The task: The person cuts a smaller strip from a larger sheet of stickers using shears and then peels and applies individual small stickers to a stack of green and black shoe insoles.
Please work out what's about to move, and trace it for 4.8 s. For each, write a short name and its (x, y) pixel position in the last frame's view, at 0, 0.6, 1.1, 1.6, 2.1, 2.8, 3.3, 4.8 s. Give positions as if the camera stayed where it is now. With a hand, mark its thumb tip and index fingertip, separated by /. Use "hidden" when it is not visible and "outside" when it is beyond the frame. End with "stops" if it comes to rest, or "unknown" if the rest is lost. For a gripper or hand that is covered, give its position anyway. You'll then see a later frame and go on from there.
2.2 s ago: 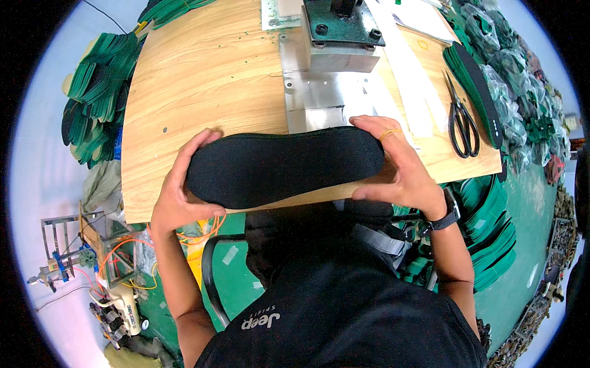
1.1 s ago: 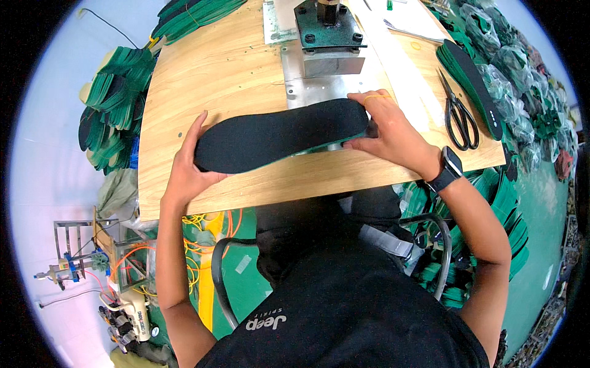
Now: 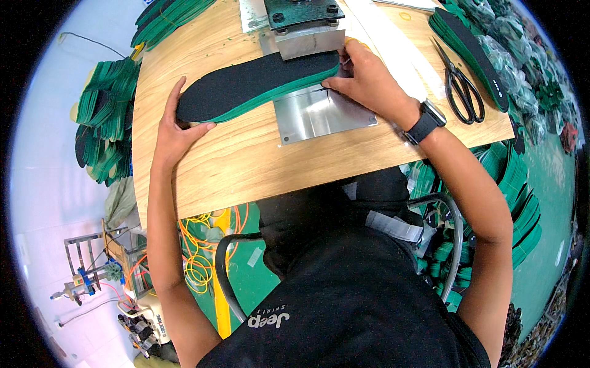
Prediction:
black shears: (459, 84) (459, 84) (459, 84) (485, 98) (399, 203) (380, 203) (378, 206) (453, 74)
translucent sticker strip: (392, 127) (386, 104) (370, 142) (358, 142) (337, 143) (342, 154) (341, 164) (338, 135)
left hand: (214, 125)/(185, 77) (304, 132)/(306, 134) (354, 126)/(356, 126) (355, 135)/(356, 133) (328, 133)/(325, 136) (342, 152)/(339, 152) (344, 161)/(342, 159) (261, 89)/(270, 72)
right hand: (327, 79)/(337, 52) (385, 97)/(394, 94) (437, 114)/(454, 100) (471, 123)/(470, 84) (412, 258)/(379, 187) (389, 260)/(362, 186) (397, 257)/(360, 197) (344, 116)/(337, 132)

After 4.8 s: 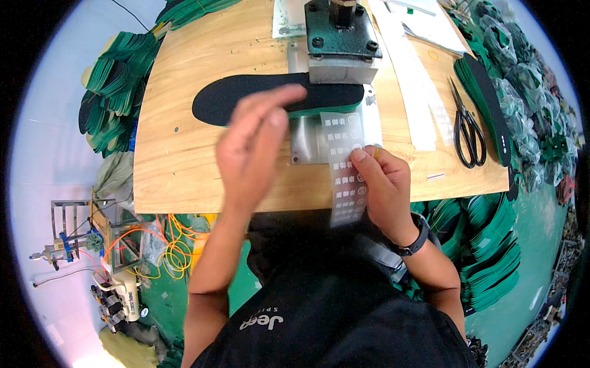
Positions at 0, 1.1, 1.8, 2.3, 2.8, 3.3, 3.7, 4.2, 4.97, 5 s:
stack of green and black insoles: (272, 90) (285, 96) (287, 96) (275, 97) (279, 97) (284, 95) (276, 95) (277, 96) (280, 92) (279, 92)
translucent sticker strip: (346, 167) (342, 137) (334, 139) (345, 133) (343, 136) (353, 135) (345, 124) (343, 127) (378, 131) (379, 130)
left hand: (283, 112)/(295, 95) (296, 115)/(289, 74) (283, 103)/(284, 81) (256, 91)/(256, 92) (263, 98)/(261, 96) (293, 114)/(289, 70) (261, 70)/(265, 70) (269, 68)/(268, 76) (280, 99)/(276, 78) (278, 94)/(275, 76)
right hand: (356, 152)/(345, 165) (348, 110)/(340, 121) (344, 120)/(338, 130) (351, 110)/(345, 120) (348, 110)/(344, 125) (368, 120)/(358, 132) (352, 109)/(349, 124) (348, 112)/(347, 129) (385, 110)/(373, 124) (391, 110)/(378, 123)

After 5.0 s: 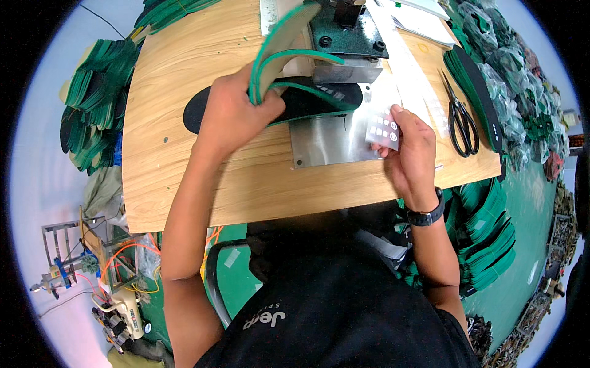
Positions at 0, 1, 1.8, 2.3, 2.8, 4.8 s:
stack of green and black insoles: (275, 92) (281, 96) (260, 97) stops
translucent sticker strip: (383, 127) (343, 125) (359, 111) (339, 112) (326, 119) (336, 104)
left hand: (278, 95)/(272, 76) (293, 117)/(279, 60) (238, 76)/(238, 80) (244, 80)/(244, 86) (246, 82)/(246, 87) (243, 81)/(245, 78)
right hand: (394, 107)/(381, 120) (352, 109)/(346, 132) (369, 104)/(362, 123) (349, 110)/(352, 134) (341, 119)/(340, 145) (350, 112)/(349, 131)

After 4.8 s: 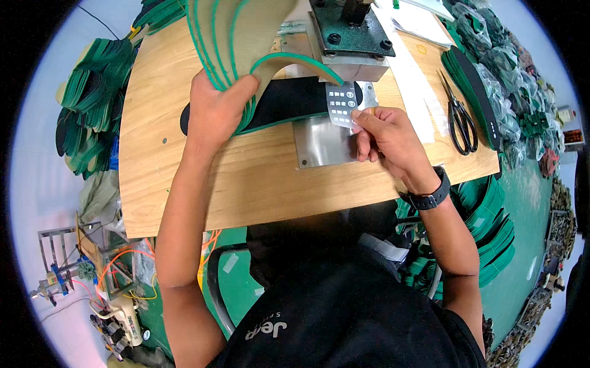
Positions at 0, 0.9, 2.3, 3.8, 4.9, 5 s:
stack of green and black insoles: (265, 94) (281, 91) (267, 96) (259, 95) (271, 94) (270, 94)
translucent sticker strip: (341, 104) (351, 108) (342, 109) (340, 101) (352, 109) (343, 102)
left hand: (250, 78)/(251, 76) (287, 113)/(279, 73) (255, 88)/(250, 86) (241, 91)/(233, 84) (266, 104)/(251, 69) (272, 109)/(257, 60)
right hand: (356, 112)/(354, 130) (367, 112)/(361, 128) (354, 109)/(357, 127) (358, 108)/(358, 124) (365, 105)/(365, 119) (372, 112)/(372, 112)

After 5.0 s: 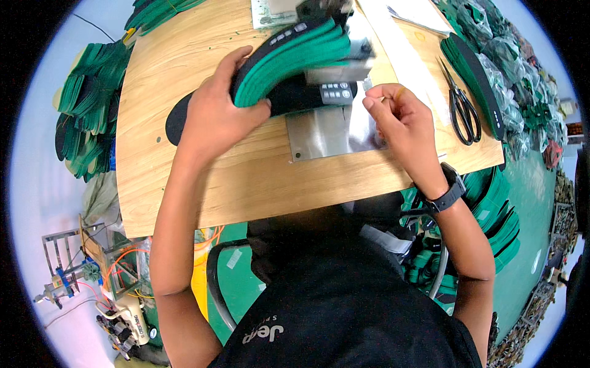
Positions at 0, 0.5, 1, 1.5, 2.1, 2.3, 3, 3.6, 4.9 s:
stack of green and black insoles: (260, 87) (261, 90) (274, 90) (273, 90) (245, 88) (239, 90) (237, 93) (240, 90) (232, 93)
left hand: (262, 103)/(245, 54) (264, 110)/(255, 58) (275, 118)/(265, 50) (278, 117)/(268, 52) (233, 91)/(224, 72) (227, 86)/(218, 76) (229, 84)/(220, 80) (231, 83)/(222, 78) (218, 72)/(211, 69)
right hand: (367, 102)/(368, 101) (354, 117)/(351, 99) (357, 118)/(358, 98) (342, 115)/(340, 101) (375, 101)/(380, 102) (338, 105)/(343, 103) (338, 116)/(339, 102) (352, 118)/(345, 97) (415, 137)/(413, 110)

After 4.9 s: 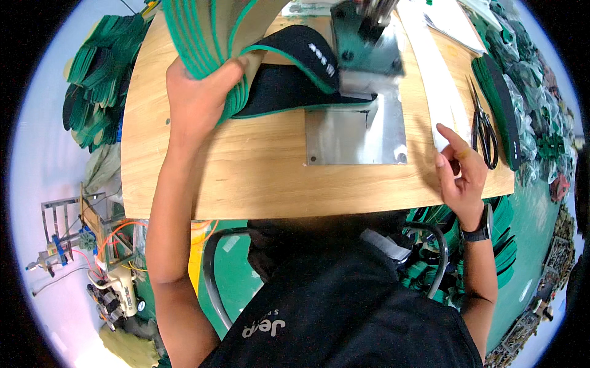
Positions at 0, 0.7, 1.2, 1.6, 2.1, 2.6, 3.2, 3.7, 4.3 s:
stack of green and black insoles: (254, 81) (275, 76) (282, 71) (278, 86) stops
black shears: (482, 126) (482, 126) (482, 126) (482, 126) (481, 121) (495, 205) (429, 236) (421, 248) (425, 254)
translucent sticker strip: (460, 106) (460, 106) (458, 101) (420, 185) (393, 187) (365, 182) (363, 182) (366, 198) (370, 218)
left hand: (241, 57)/(232, 52) (263, 68)/(253, 48) (297, 75)/(246, 10) (431, 204)/(436, 173) (370, 135)/(396, 139) (368, 159)/(373, 153) (364, 181)/(363, 182) (377, 194)/(373, 197) (387, 214)/(381, 212)
right hand: (437, 155)/(440, 127) (428, 26)/(441, 26) (424, 17)/(433, 24) (443, 206)/(439, 206) (475, 159)/(487, 147) (480, 224)/(497, 183) (422, 294)/(418, 207) (421, 300)/(404, 215) (415, 292)/(408, 229)

